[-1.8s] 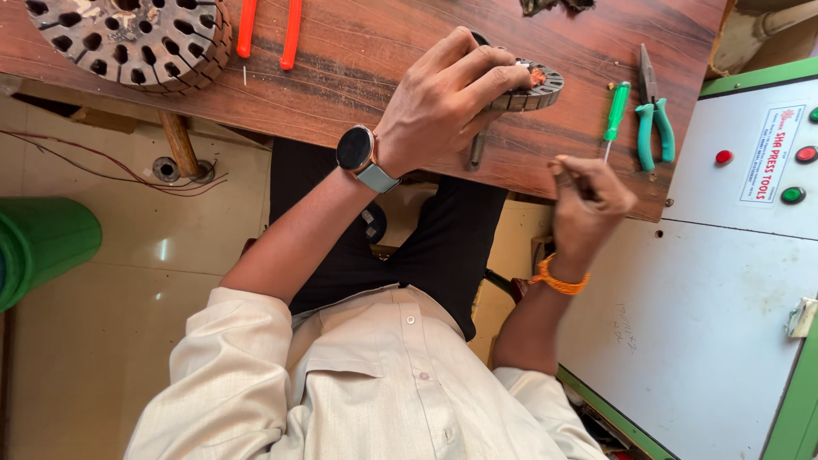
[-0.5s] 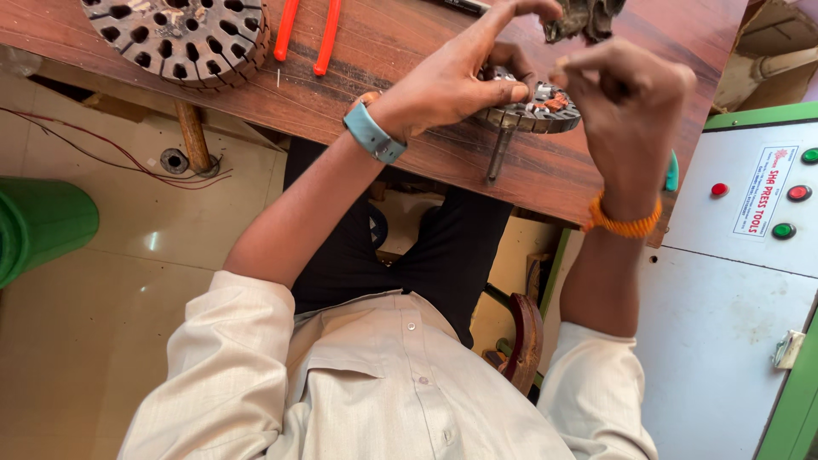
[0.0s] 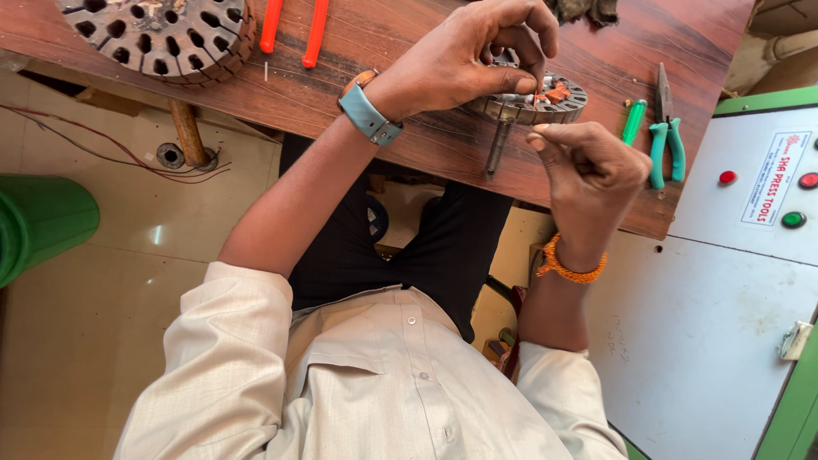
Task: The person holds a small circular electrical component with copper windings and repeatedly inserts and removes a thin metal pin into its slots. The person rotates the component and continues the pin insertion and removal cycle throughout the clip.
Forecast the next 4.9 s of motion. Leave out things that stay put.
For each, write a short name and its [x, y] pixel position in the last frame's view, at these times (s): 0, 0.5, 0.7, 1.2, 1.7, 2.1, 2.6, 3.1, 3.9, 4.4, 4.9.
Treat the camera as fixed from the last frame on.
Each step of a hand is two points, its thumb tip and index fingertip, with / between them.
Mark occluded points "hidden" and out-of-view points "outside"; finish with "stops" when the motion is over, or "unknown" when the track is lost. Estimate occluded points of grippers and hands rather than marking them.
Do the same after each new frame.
small slotted stator with copper windings and shaft: [527, 98] [534, 101] [543, 106] [541, 106] [539, 102] [532, 101] [536, 98] [540, 104] [532, 110] stops
left hand: [532, 91]/[545, 52] [532, 128]/[548, 74] [537, 129]/[566, 90] [520, 122]/[553, 95] [520, 122]/[557, 91] [539, 79]/outside [542, 93]/[564, 55] [547, 104]/[562, 77] [514, 124]/[542, 97] [512, 126]/[545, 97] [520, 130]/[546, 95]
right hand: [534, 129]/[545, 128] [514, 168]/[521, 169] [542, 177]/[545, 175] [570, 108]/[583, 111] [596, 69]/[605, 78] [570, 56]/[566, 54] [551, 130]/[560, 134] [515, 164]/[517, 170] [562, 115]/[572, 116] [585, 87]/[591, 91] [594, 78]/[602, 92]

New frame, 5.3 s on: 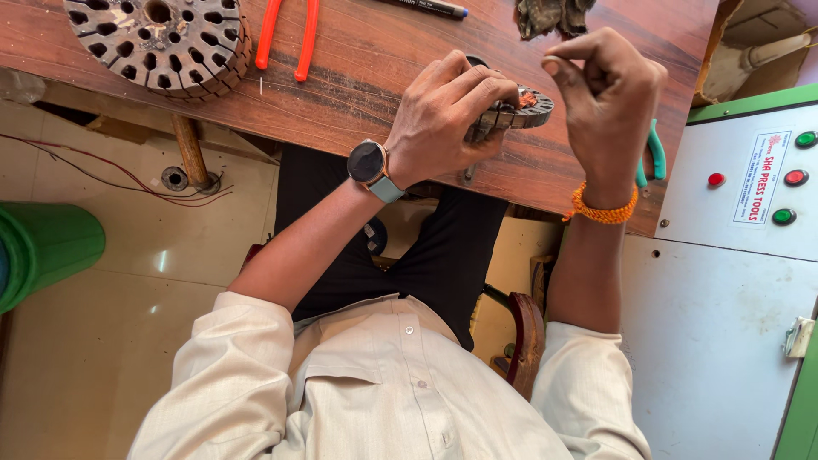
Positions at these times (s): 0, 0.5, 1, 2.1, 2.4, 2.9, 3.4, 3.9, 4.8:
small slotted stator with copper windings and shaft: [507, 106] [510, 102] [511, 101] [508, 84] [513, 84] [517, 97] [516, 102] stops
left hand: [497, 130]/[513, 86] [500, 126]/[513, 82] [500, 124]/[514, 84] [507, 79]/[519, 28] [521, 78]/[524, 41] [511, 127]/[530, 82] [509, 119]/[530, 91] [509, 80]/outside [508, 99]/[517, 67]
right hand: [549, 49]/[556, 63] [588, 80]/[605, 88] [601, 125]/[616, 126] [522, 119]/[534, 117] [492, 148]/[498, 151] [553, 148]/[562, 149] [566, 75]/[575, 83] [536, 43]/[545, 50] [509, 137]/[519, 145]

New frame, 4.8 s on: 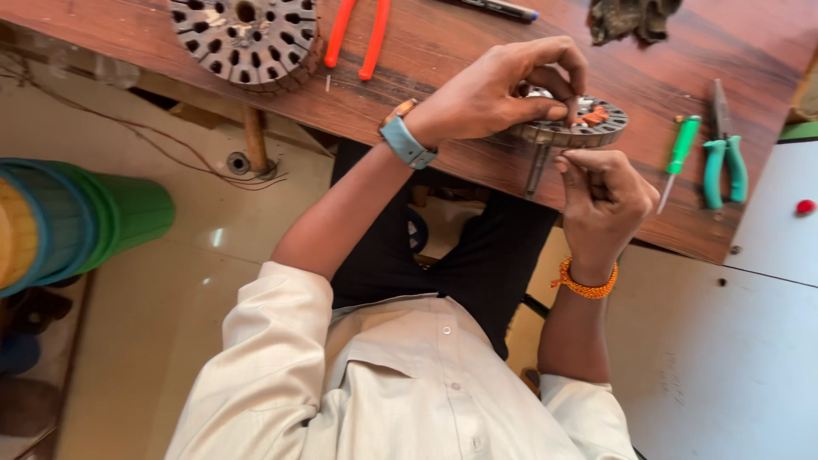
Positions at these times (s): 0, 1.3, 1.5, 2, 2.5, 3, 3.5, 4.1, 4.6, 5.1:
left hand: [563, 115]/[575, 84] [536, 138]/[578, 102] [559, 160]/[580, 68] [553, 113]/[564, 83] [569, 169]/[593, 46] [572, 165]/[588, 62] [557, 138]/[584, 104] [552, 138]/[580, 107] [553, 136]/[579, 103] [562, 112]/[572, 42]
right hand: [561, 152]/[570, 160] [625, 95]/[630, 100] [601, 54]/[604, 55] [584, 135]/[595, 130] [579, 152]/[590, 152] [565, 164]/[563, 165] [573, 158]/[576, 154] [599, 128]/[608, 134] [621, 104]/[630, 111] [594, 72]/[604, 74]

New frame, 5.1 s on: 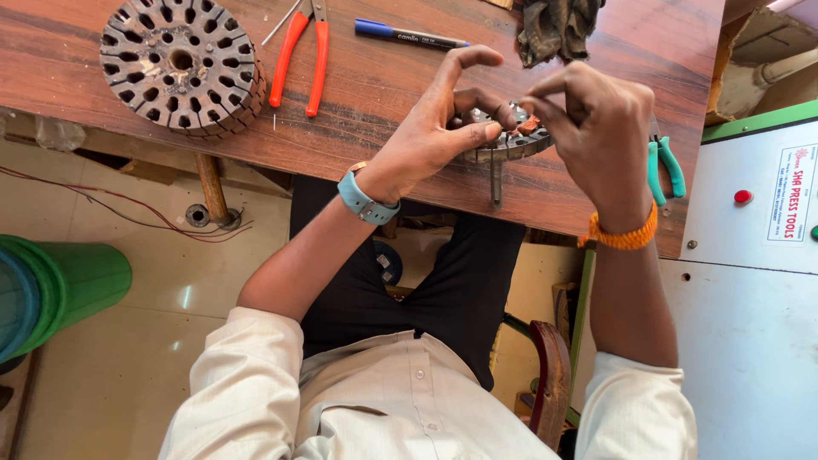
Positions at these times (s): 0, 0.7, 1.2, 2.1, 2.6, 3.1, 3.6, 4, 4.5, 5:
small slotted stator with copper windings and shaft: [505, 133] [512, 129] [508, 129] [513, 134] [506, 132] [503, 121] [511, 121] [518, 122] stops
left hand: [499, 132]/[498, 63] [507, 134]/[503, 110] [508, 131]/[504, 107] [493, 139]/[519, 109] [491, 141]/[514, 116] [509, 107]/[483, 12] [518, 113]/[520, 19] [519, 113]/[523, 77] [518, 138]/[535, 98] [508, 141]/[520, 108]
right hand: [526, 91]/[535, 91] [527, 157]/[539, 152] [513, 173]/[521, 178] [567, 165]/[576, 165] [575, 101]/[582, 113] [531, 65]/[538, 61] [539, 88]/[548, 84] [528, 153]/[534, 153] [572, 165]/[573, 161] [565, 96]/[570, 106]

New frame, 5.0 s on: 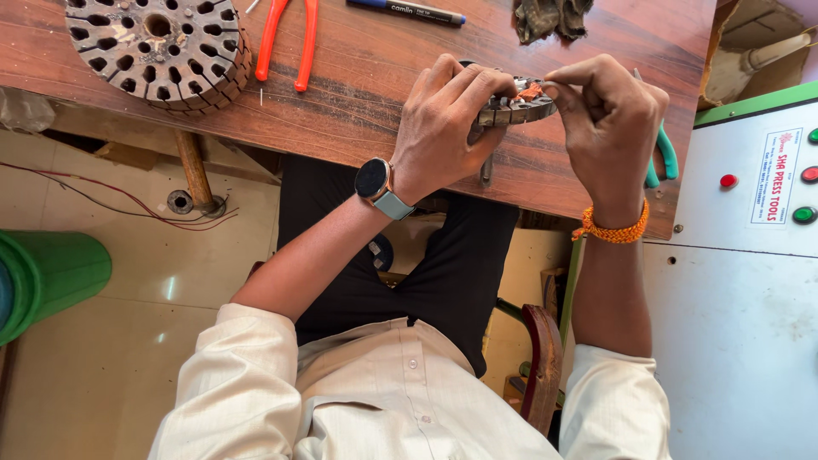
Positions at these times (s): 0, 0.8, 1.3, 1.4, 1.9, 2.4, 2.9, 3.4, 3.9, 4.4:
left hand: [498, 122]/[510, 88] [498, 122]/[503, 91] [516, 90]/outside [512, 97]/[522, 9] [521, 127]/[529, 70] [505, 126]/[524, 88] [514, 104]/outside [509, 90]/[522, 26] [515, 134]/[521, 71] [487, 118]/[514, 84]
right hand: [553, 77]/[558, 87] [564, 55]/[572, 67] [523, 50]/[539, 48] [529, 82]/[541, 77] [509, 160]/[511, 152] [578, 125]/[586, 134] [536, 51]/[548, 54] [522, 105]/[535, 100] [501, 154]/[505, 146] [560, 128]/[565, 132]

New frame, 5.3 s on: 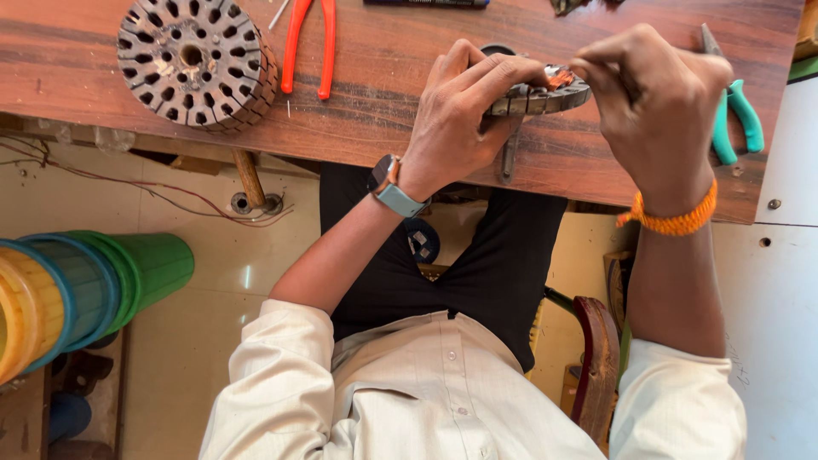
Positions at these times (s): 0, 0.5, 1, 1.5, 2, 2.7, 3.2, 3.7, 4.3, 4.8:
left hand: [523, 115]/[540, 63] [530, 87]/[540, 10] [532, 107]/[535, 61] [524, 115]/[550, 81] [527, 121]/[544, 83] [520, 114]/[546, 84] [525, 105]/outside [520, 82]/[533, 20] [522, 85]/[540, 34] [537, 114]/[554, 66]
right hand: [578, 57]/[594, 64] [534, 80]/[560, 80] [523, 150]/[537, 149] [582, 143]/[575, 140] [565, 118]/[573, 115] [564, 82]/[575, 87] [539, 38]/[565, 35] [542, 103]/[560, 94] [546, 131]/[534, 122] [575, 147]/[573, 142]

